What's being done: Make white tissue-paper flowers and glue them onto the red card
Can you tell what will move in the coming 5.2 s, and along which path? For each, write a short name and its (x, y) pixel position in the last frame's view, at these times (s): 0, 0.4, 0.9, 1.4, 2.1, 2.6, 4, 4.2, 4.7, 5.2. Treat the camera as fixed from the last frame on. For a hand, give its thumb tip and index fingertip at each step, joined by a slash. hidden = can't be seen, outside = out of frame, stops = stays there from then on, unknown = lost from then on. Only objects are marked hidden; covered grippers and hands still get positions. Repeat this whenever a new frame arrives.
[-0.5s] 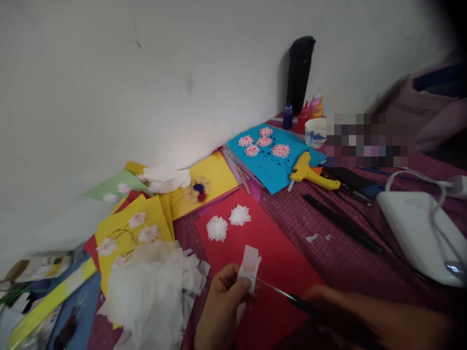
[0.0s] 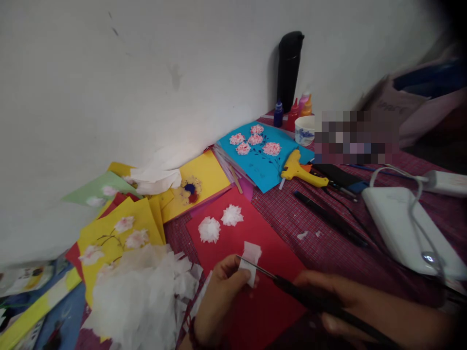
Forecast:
black-handled scissors: (283, 283) (288, 263) (293, 246) stops
small white tissue square: (247, 273) (234, 270) (235, 280) (245, 284) (242, 267) (223, 269) (253, 252) (254, 246) (204, 245) hidden
small white tissue square: (252, 252) (260, 240) (270, 228) (270, 228) (270, 228) (259, 232) (265, 253) (258, 252) (202, 245) hidden
left hand: (251, 273)/(251, 277) (237, 272)/(236, 272) (232, 280)/(231, 279) (237, 280)/(240, 280) (251, 284)/(225, 259) (224, 261)/(222, 270) (248, 244)/(248, 242) (248, 242)/(252, 242) (210, 247)/(206, 234) (169, 235)/(171, 238)

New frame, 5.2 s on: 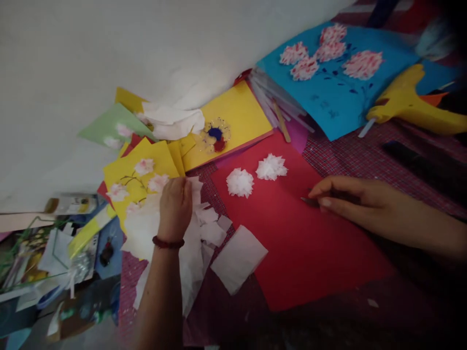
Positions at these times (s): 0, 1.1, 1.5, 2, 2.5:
folded white tissue sheet: (239, 259) (247, 268) (247, 273) (308, 289) (311, 281)
left hand: (192, 183)/(194, 187) (233, 261)/(233, 232) (232, 262)/(234, 260) (292, 269)/(276, 246) (313, 266)/(311, 247)
right hand: (319, 200)/(310, 203) (319, 224)/(308, 222) (318, 231)/(309, 233) (311, 260)/(284, 211) (345, 255)/(310, 219)

